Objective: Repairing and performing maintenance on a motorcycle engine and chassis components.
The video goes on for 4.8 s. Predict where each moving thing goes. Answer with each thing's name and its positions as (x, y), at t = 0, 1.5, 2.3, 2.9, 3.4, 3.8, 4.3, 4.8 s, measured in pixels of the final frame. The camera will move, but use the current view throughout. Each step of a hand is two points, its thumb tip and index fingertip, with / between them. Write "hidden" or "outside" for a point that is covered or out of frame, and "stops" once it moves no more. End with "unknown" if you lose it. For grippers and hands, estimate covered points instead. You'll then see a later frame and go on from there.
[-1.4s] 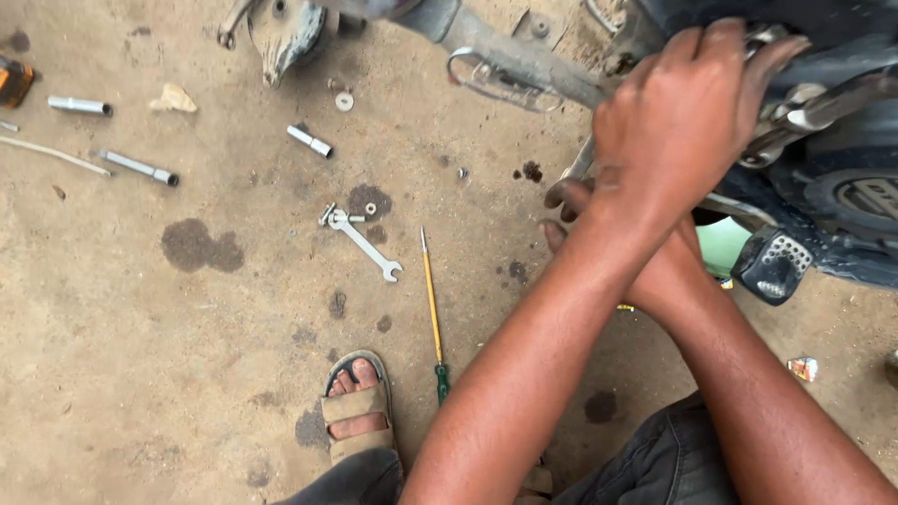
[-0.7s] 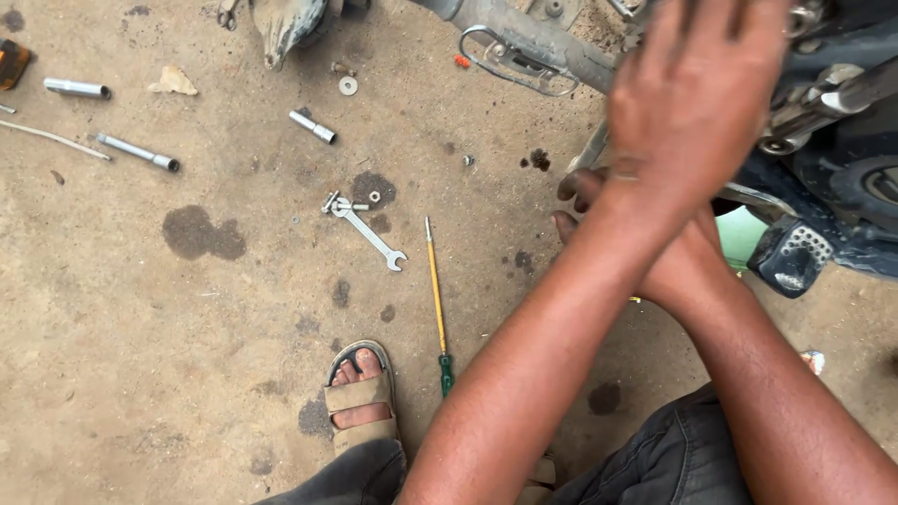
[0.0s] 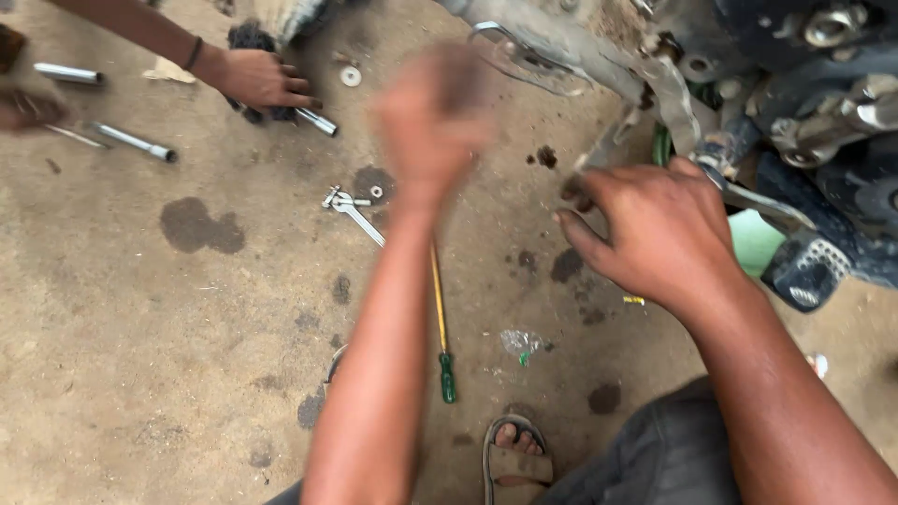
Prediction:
small silver bolt: (331, 196) (661, 151) (678, 95) (707, 88) (742, 84) (742, 77) hidden hidden
metal rear brake pedal lever with black pad: (755, 201) (755, 201) hidden hidden (676, 200) stops
left hand: (480, 53)/(467, 44) (648, 178)/(639, 163) (674, 123)/(663, 104) (684, 117)/(678, 91) (695, 106)/(694, 78) (690, 88)/(685, 69) (709, 87)/(687, 66) (697, 74)/(684, 57)
right hand: (568, 223)/(586, 187) (743, 251)/(746, 239) (617, 299)/(609, 256) (607, 278)/(604, 243) (620, 270)/(631, 258) (627, 270)/(650, 263) (626, 264)/(640, 252) (628, 259)/(646, 255)

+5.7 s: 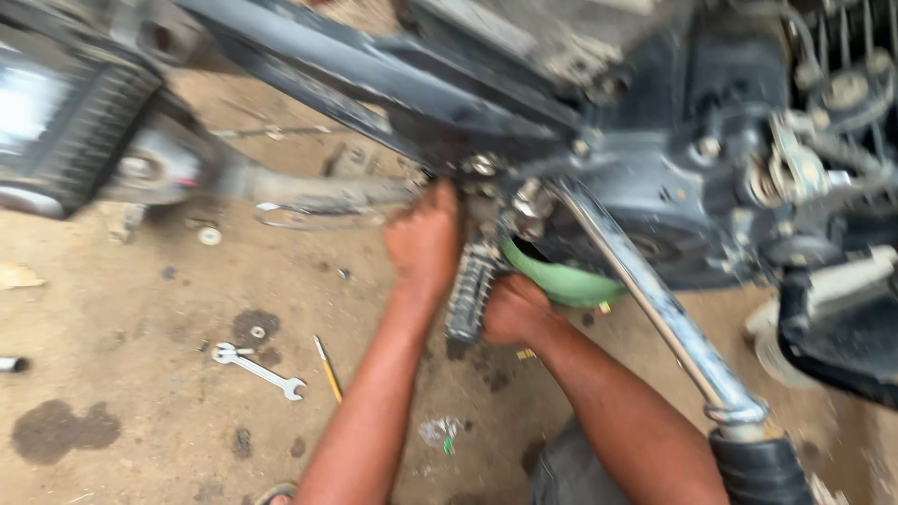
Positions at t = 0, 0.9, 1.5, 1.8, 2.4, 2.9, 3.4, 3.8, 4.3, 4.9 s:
left hand: (439, 204)/(440, 192) (449, 203)/(448, 200) (460, 202)/(441, 199) (455, 205)/(455, 197) (458, 200)/(446, 203) (465, 202)/(464, 192) (464, 212)/(440, 190) (463, 205)/(450, 192) (456, 204)/(452, 188) (454, 201)/(447, 195)

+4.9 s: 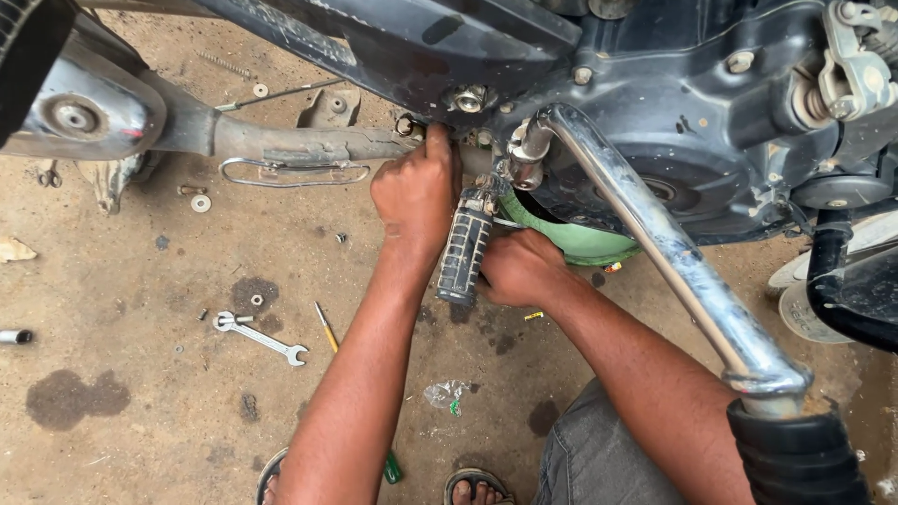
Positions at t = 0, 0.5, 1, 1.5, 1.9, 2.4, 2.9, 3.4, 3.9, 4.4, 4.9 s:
metal rear brake pedal lever with black pad: (505, 223) (509, 223) hidden hidden hidden hidden (474, 224) (462, 215) (477, 220) (493, 226) (495, 224)
left hand: (444, 144)/(435, 138) (446, 155)/(421, 130) (430, 155)/(430, 135) (428, 163)/(413, 145) (461, 222)/(442, 208) (466, 213)/(474, 199) (426, 199)/(412, 194) (450, 147)/(428, 119) (456, 170)/(432, 136) (446, 148)/(414, 134) (439, 151)/(426, 137)
right hand: (481, 287)/(495, 271) (496, 287)/(509, 275) (489, 283)/(497, 276) (488, 287)/(498, 277) (484, 287)/(490, 275) (469, 306)/(473, 286) (457, 288)/(454, 269) (462, 287)/(456, 273) (458, 284)/(464, 277) (470, 288)/(476, 279) (466, 284)/(471, 277)

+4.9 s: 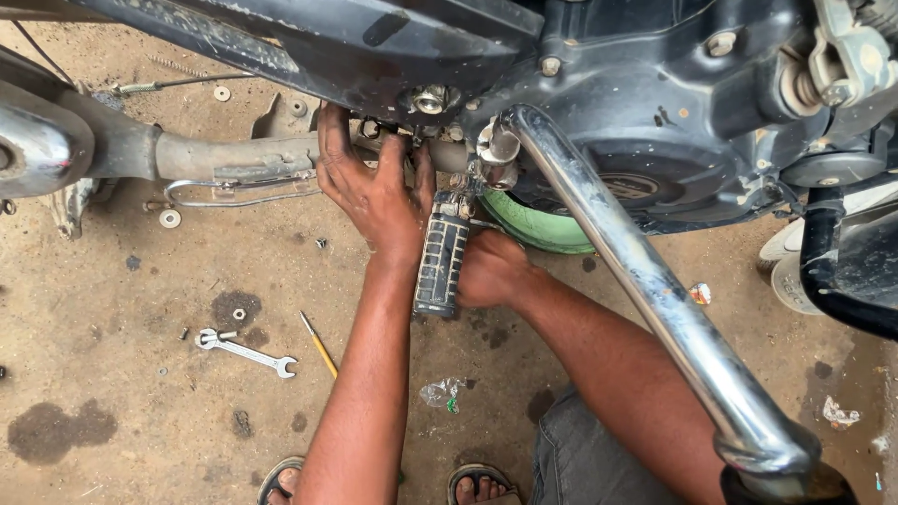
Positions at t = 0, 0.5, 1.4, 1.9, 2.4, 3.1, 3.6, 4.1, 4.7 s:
left hand: (418, 154)/(403, 140) (417, 149)/(408, 135) (418, 153)/(402, 130) (417, 166)/(414, 148) (428, 208)/(452, 206) (448, 202)/(448, 184) (425, 178)/(416, 181) (421, 239)/(427, 227) (300, 273)/(286, 254)
right hand: (456, 288)/(461, 280) (460, 293)/(475, 281) (460, 288)/(470, 275) (460, 287)/(470, 274) (465, 297)/(476, 276) (402, 296)/(420, 278) (406, 146)/(399, 144) (422, 134)/(397, 154) (433, 141)/(419, 143)

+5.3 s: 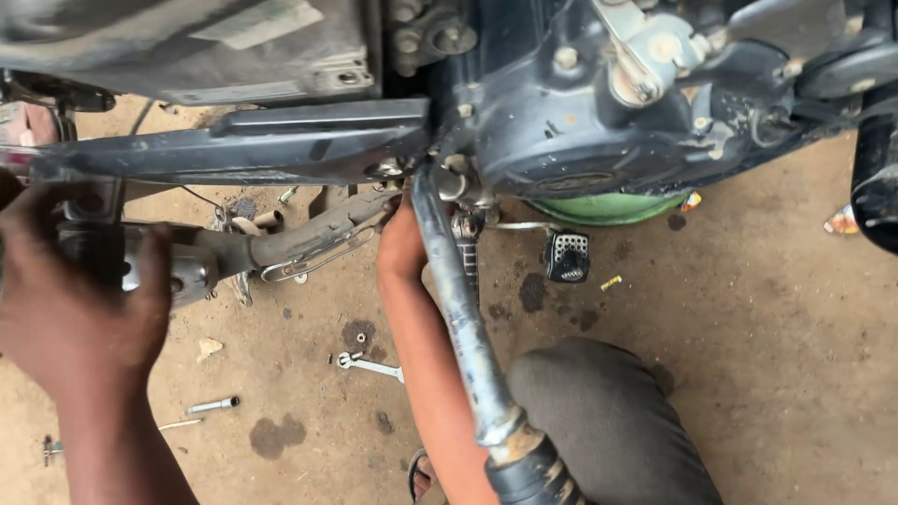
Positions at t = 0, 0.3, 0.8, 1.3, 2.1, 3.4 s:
left hand: (157, 242)/(66, 211) (145, 244)/(77, 210) (153, 235)/(113, 217) unknown
right hand: (428, 174)/(419, 180) (416, 183)/(417, 183) (411, 191)/(414, 187) (409, 157)/(397, 167) (425, 150)/(410, 156) (424, 160)/(426, 156)

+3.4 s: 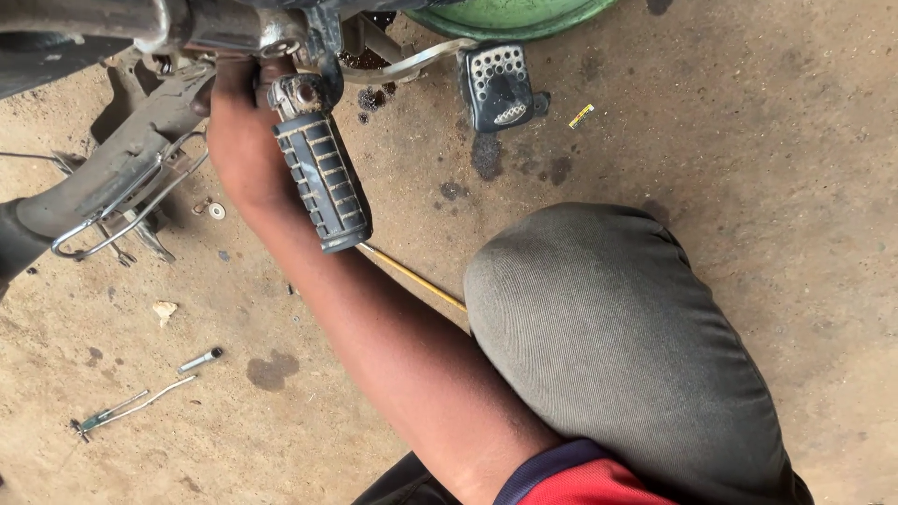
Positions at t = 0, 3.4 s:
left hand: (282, 63)/(246, 34) outside
right hand: (229, 62)/(233, 52) (239, 35)/(248, 33)

